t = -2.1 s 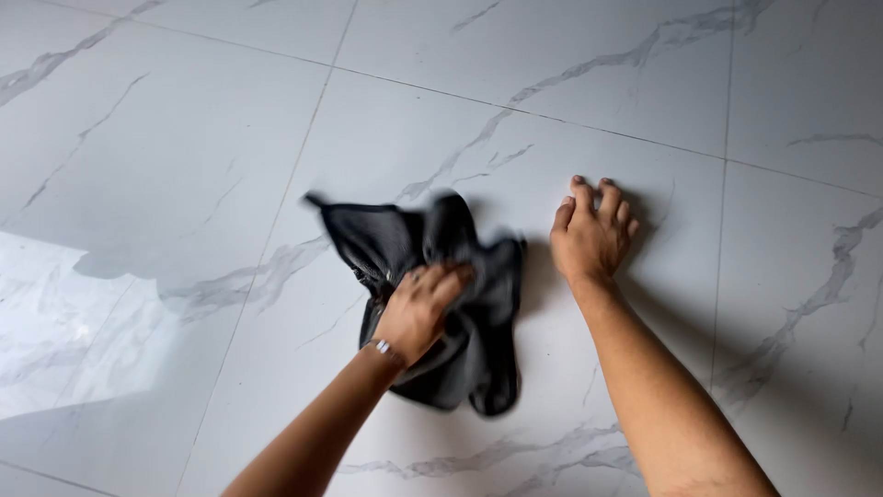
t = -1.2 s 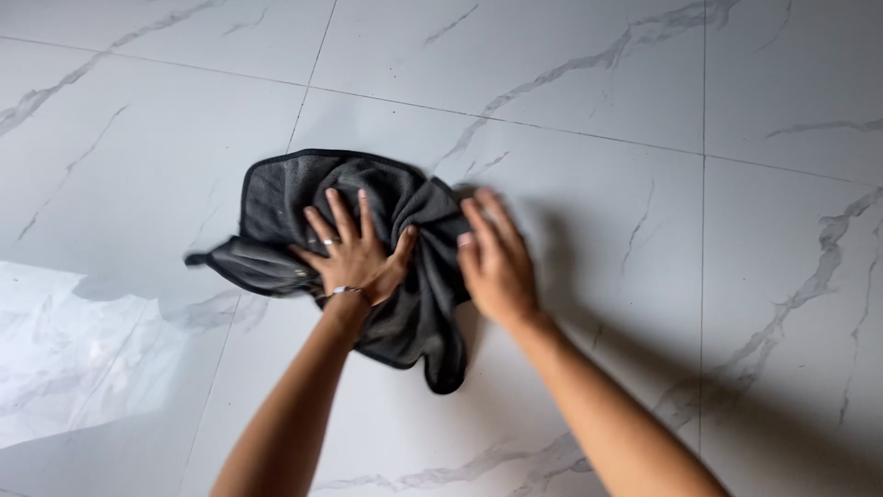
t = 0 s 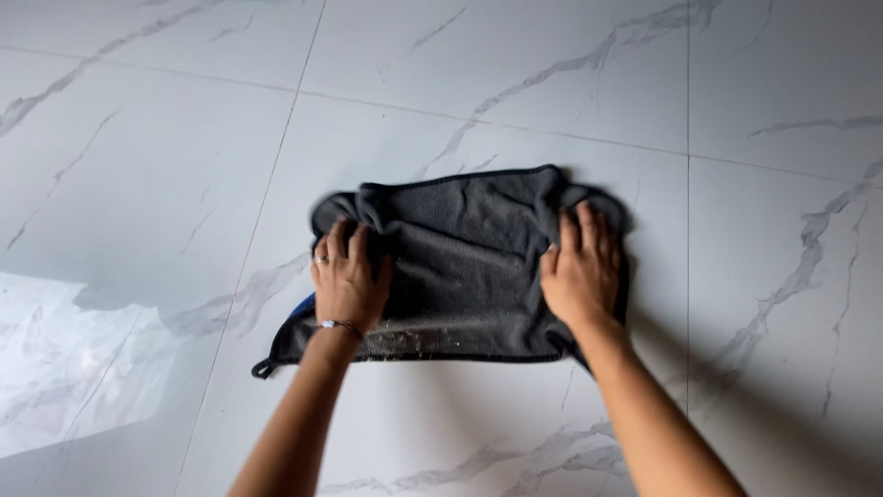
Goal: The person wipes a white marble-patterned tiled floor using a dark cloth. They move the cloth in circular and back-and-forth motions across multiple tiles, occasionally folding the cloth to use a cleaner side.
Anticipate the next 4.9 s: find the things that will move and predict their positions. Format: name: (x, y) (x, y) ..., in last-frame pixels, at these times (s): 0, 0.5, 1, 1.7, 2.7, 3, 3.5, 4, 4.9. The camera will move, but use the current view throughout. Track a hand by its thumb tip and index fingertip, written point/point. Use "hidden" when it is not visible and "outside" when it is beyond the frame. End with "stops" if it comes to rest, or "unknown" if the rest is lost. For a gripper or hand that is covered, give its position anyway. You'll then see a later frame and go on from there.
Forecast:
dark gray and blue cloth: (462, 269) (463, 267) (454, 20) (468, 262) (473, 265) (501, 263) (544, 257) (525, 226) (613, 160)
left hand: (389, 261)/(364, 226) (345, 212)/(328, 205) (168, 2)/(149, 18) (315, 246)/(263, 226) (401, 219)/(415, 200) (442, 230)/(439, 205) (428, 266)/(438, 223) (418, 248)/(414, 204) (422, 245)/(416, 201)
right hand: (554, 250)/(563, 213) (570, 219)/(585, 201) (734, 3)/outside (634, 233)/(651, 204) (493, 252)/(499, 217) (563, 243)/(554, 207) (479, 264)/(470, 230) (457, 230)/(450, 199) (549, 159)/(558, 128)

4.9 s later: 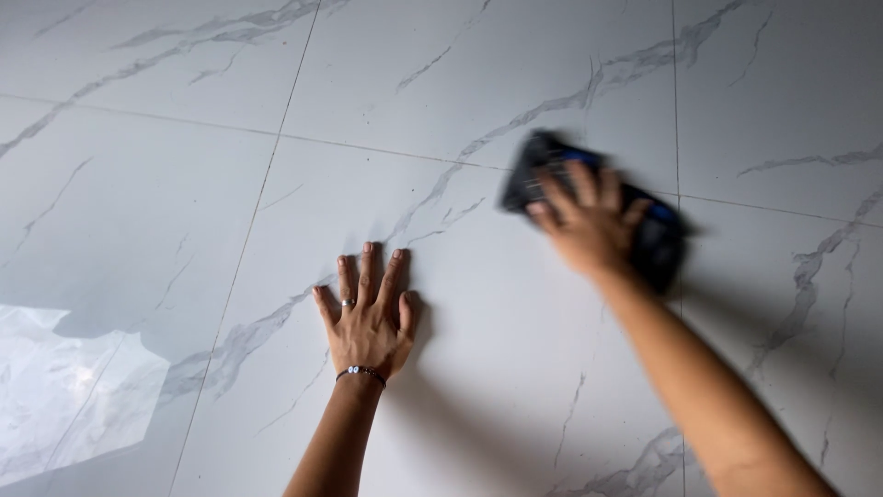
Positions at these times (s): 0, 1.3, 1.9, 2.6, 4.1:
dark gray and blue cloth: (599, 210) (495, 151) (635, 208) (659, 258) (347, 293)
left hand: (404, 299)/(397, 253) (408, 297)/(394, 254) (394, 289)/(370, 246) (393, 286)/(366, 244) (376, 356)/(373, 288)
right hand: (534, 208)/(543, 175) (435, 146)/(461, 107) (575, 192)/(593, 163) (594, 250)/(601, 217) (460, 176)/(484, 143)

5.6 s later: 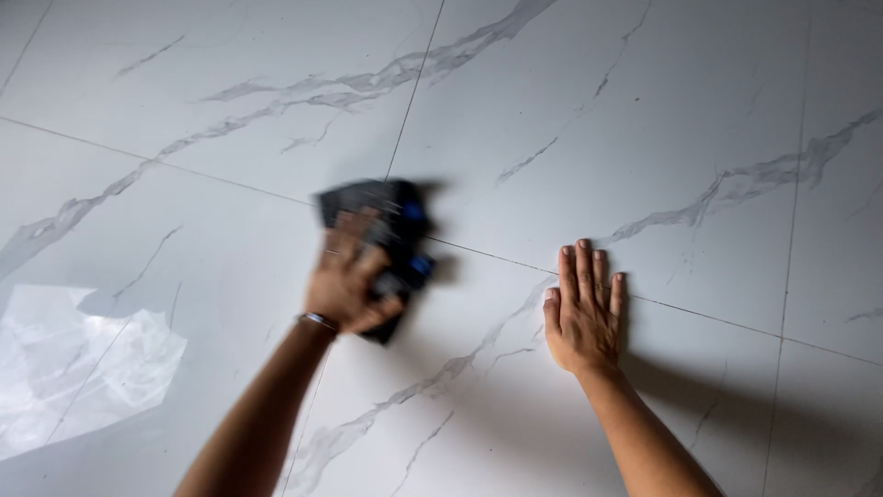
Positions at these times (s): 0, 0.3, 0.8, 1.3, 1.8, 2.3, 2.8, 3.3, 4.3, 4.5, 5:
dark gray and blue cloth: (378, 255) (376, 213) (417, 189) (454, 230) (483, 242) (409, 143) (253, 154) (464, 207) (502, 102) (504, 103) (421, 8)
left hand: (397, 301)/(382, 261) (410, 256)/(389, 211) (451, 228)/(426, 160) (477, 268)/(458, 214) (494, 278)/(478, 226) (425, 169)/(399, 116) (307, 178)/(239, 130) (473, 246)/(463, 195) (405, 86)/(379, 52) (399, 79)/(370, 44) (394, 79)/(365, 37)
right hand: (550, 296)/(563, 253) (542, 279)/(545, 232) (542, 243)/(544, 211) (547, 203)/(550, 185) (531, 146)/(544, 100) (537, 135)/(549, 95) (530, 136)/(540, 97) (543, 124)/(551, 90) (533, 86)/(517, 72) (461, 88)/(508, 52) (393, 14)/outside

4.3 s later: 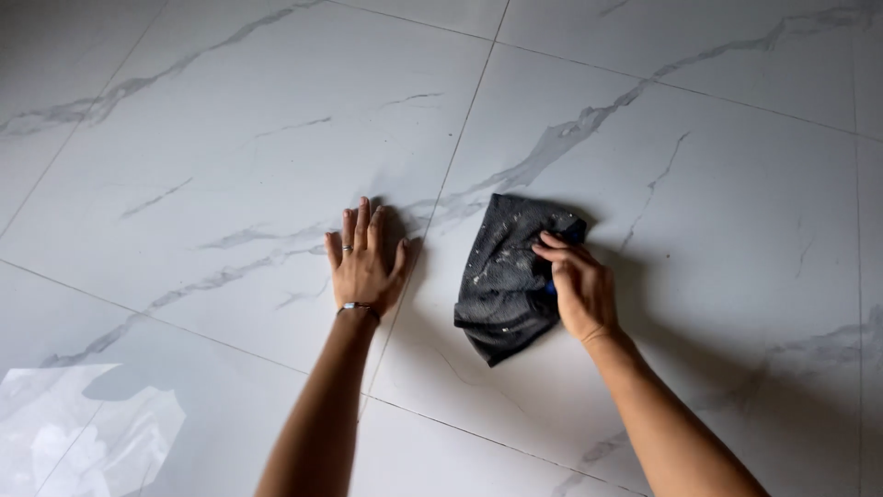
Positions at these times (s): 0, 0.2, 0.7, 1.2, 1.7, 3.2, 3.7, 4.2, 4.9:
dark gray and blue cloth: (516, 276) (519, 276) (431, 163) (618, 194) (598, 237) (621, 206) (435, 129) (627, 154) (609, 151)
left hand: (411, 247)/(385, 209) (404, 241)/(376, 202) (400, 237)/(371, 193) (395, 227)/(379, 181) (392, 221)/(377, 175) (388, 203)/(362, 163) (392, 217)/(367, 176) (392, 220)/(368, 174) (390, 213)/(363, 160)
right hand: (551, 265)/(533, 245) (470, 260)/(524, 217) (402, 169)/(393, 138) (580, 170)/(610, 147) (571, 239)/(570, 200) (600, 217)/(581, 188) (421, 148)/(398, 128) (596, 155)/(594, 120) (580, 157)/(572, 131)

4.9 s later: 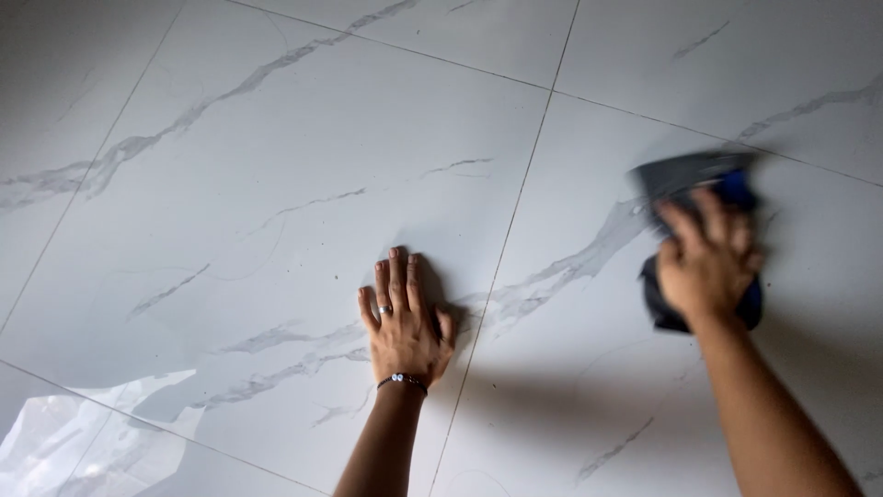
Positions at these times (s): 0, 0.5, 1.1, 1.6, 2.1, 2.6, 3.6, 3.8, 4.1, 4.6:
dark gray and blue cloth: (701, 242) (432, 158) (440, 174) (289, 151) (371, 175) (384, 97) (240, 177) (155, 146) (281, 78) (215, 67)
left hand: (439, 312)/(409, 255) (434, 307)/(402, 254) (492, 159)/(438, 117) (323, 146)/(288, 112) (385, 183)/(389, 135) (407, 116)/(395, 72) (266, 197)/(260, 153) (188, 141)/(156, 114) (308, 85)/(287, 50) (249, 67)/(225, 37)
right hand: (661, 242)/(653, 210) (413, 171)/(384, 145) (565, 172)/(563, 131) (553, 134)/(549, 92) (489, 78)/(490, 39) (479, 66)/(490, 26) (439, 74)/(425, 29) (437, 69)/(423, 27) (422, 36)/(400, 9) (389, 25)/outside

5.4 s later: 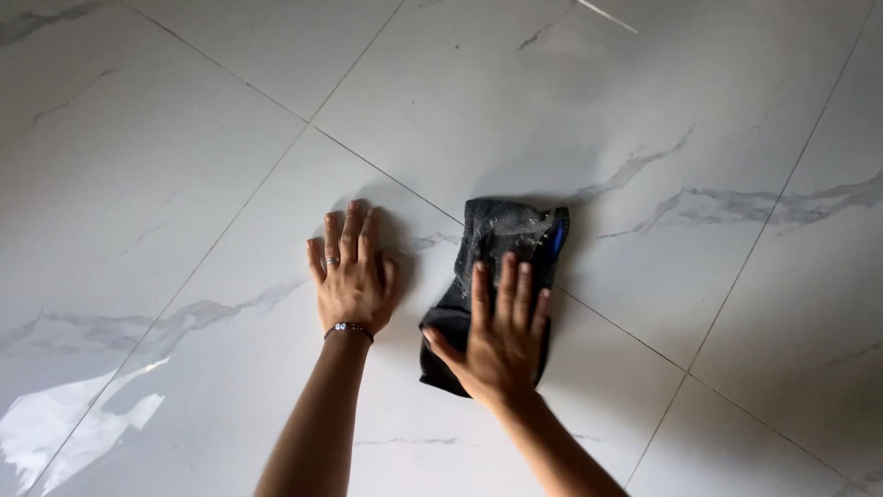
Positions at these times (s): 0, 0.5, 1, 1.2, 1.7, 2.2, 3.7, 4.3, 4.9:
dark gray and blue cloth: (499, 294) (614, 239) (625, 118) (648, 159) (565, 99) (519, 94) (482, 33) (452, 25) outside
left hand: (387, 267)/(374, 217) (408, 223)/(402, 171) (430, 199)/(412, 143) (427, 195)/(409, 144) (421, 161)/(409, 109) (406, 145)/(406, 102) (407, 109)/(398, 65) (403, 97)/(377, 40) (381, 43)/outside
right hand: (444, 320)/(481, 264) (570, 243)/(586, 205) (594, 130)/(606, 82) (609, 153)/(642, 112) (530, 110)/(519, 70) (496, 100)/(484, 56) (462, 49)/(440, 18) (427, 31)/(410, 0) (400, 2)/outside

